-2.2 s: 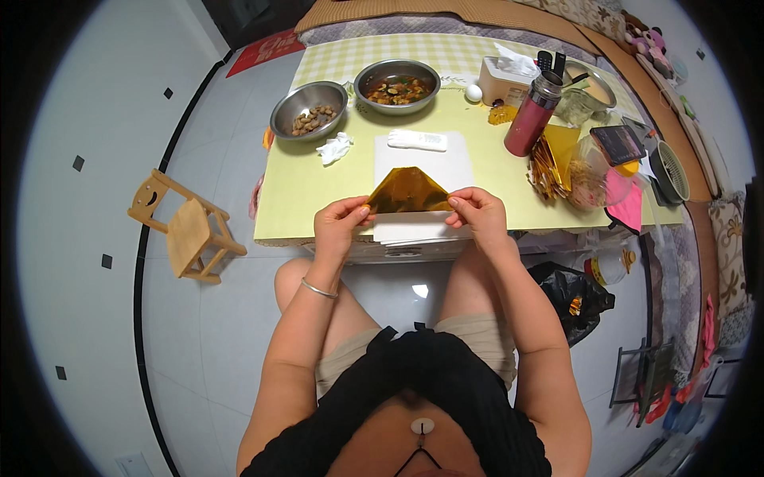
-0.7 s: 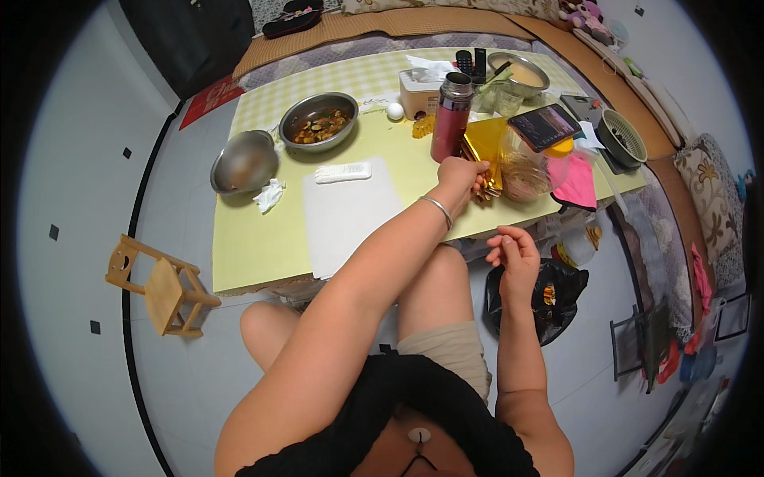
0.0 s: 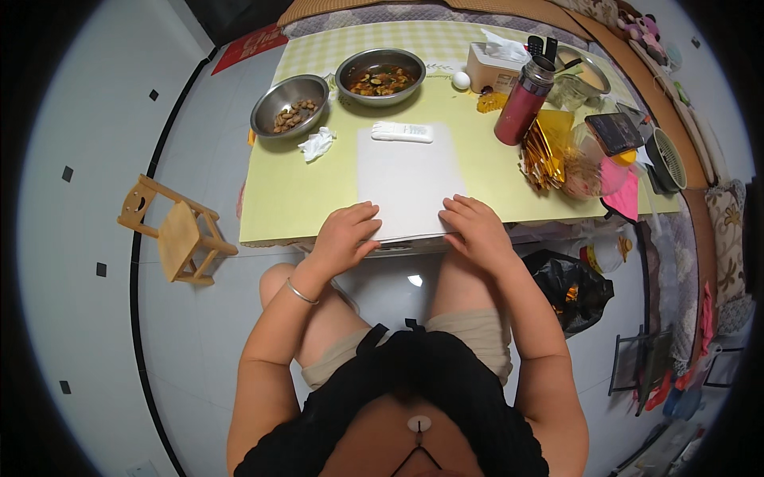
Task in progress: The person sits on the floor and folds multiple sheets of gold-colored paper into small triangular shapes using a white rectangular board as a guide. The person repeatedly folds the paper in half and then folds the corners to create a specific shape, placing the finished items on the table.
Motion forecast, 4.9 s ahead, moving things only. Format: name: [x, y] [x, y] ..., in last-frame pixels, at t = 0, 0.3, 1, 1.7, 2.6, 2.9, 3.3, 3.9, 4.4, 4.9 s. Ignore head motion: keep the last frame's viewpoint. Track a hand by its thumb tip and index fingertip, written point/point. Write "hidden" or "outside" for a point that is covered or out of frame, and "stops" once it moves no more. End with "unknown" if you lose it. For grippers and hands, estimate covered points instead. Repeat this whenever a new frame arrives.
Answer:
left hand: [378, 247]/[377, 224] [371, 223]/[376, 207] [367, 178]/[361, 183] [381, 179]/[386, 161] [367, 173]/[359, 150] [364, 173]/[360, 164] [361, 170]/[361, 172] [368, 190]/[360, 189] [383, 199]/[400, 184] [380, 209]/[373, 191]
right hand: [450, 231]/[447, 218] [453, 223]/[454, 217] [449, 178]/[458, 182] [445, 176]/[458, 181] [449, 177]/[458, 156] [448, 168]/[450, 159] [451, 157]/[450, 163] [451, 177]/[456, 188] [412, 211]/[411, 181] [441, 193]/[440, 186]

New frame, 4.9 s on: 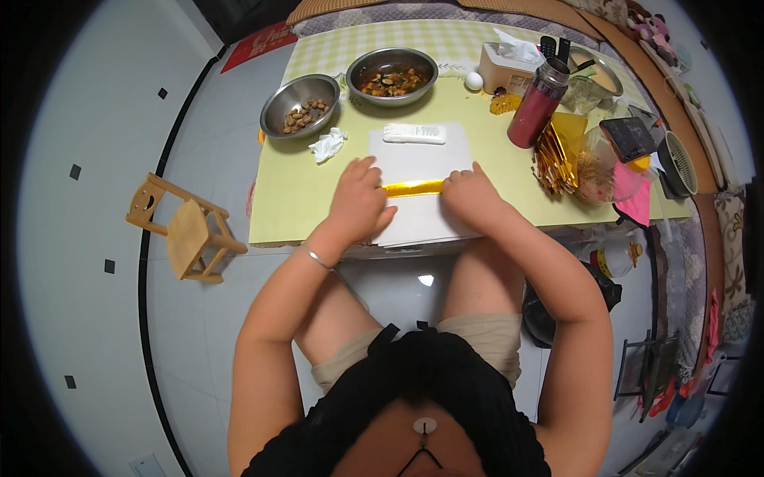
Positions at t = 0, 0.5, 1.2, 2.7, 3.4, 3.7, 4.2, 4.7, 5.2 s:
gold foil sheet with white back: [415, 187] [430, 167] [382, 191] [423, 190] [429, 190] [429, 192] [426, 192] [421, 186] [417, 177]
left hand: [392, 211]/[385, 193] [413, 169]/[412, 170] [368, 192]/[390, 192] [426, 224]/[417, 191] [436, 244]/[425, 195] [436, 246]/[428, 198] [433, 256]/[432, 202] [396, 231]/[393, 183] [437, 203]/[429, 203]
right hand: [453, 196]/[453, 189] [445, 171]/[450, 145] [462, 210]/[440, 196] [454, 186]/[466, 188] [464, 192]/[471, 190] [464, 188]/[472, 188] [429, 227]/[434, 189] [458, 221]/[458, 198] [458, 200]/[462, 194]

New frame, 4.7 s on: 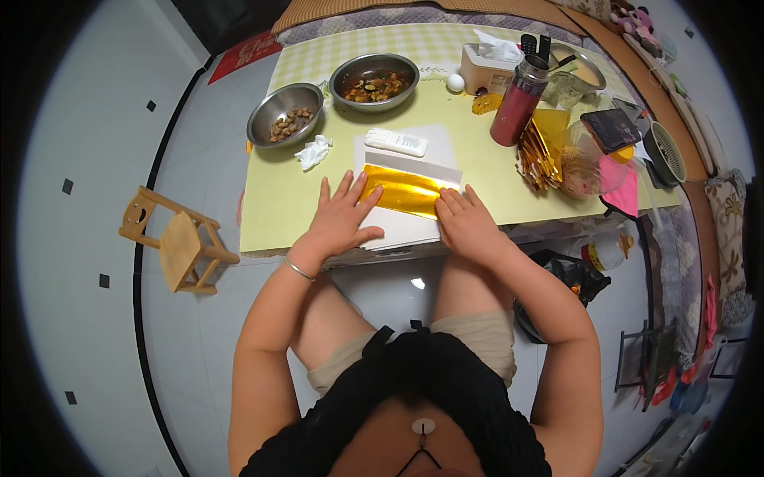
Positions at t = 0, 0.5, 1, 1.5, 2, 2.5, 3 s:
gold foil sheet with white back: [406, 190] [402, 180] [401, 181] [403, 182] [402, 195] [401, 209] [402, 207]
left hand: [383, 234]/[379, 187] [423, 205]/[414, 205] [411, 195]/[403, 203] [414, 196]/[404, 203] [364, 221]/[370, 203] [371, 231]/[376, 224] [369, 210]/[368, 188]
right hand: [444, 222]/[443, 200] [443, 201]/[447, 195] [439, 187]/[448, 183] [410, 231]/[418, 184] [420, 248]/[401, 214] [424, 234]/[419, 218] [404, 221]/[413, 221]

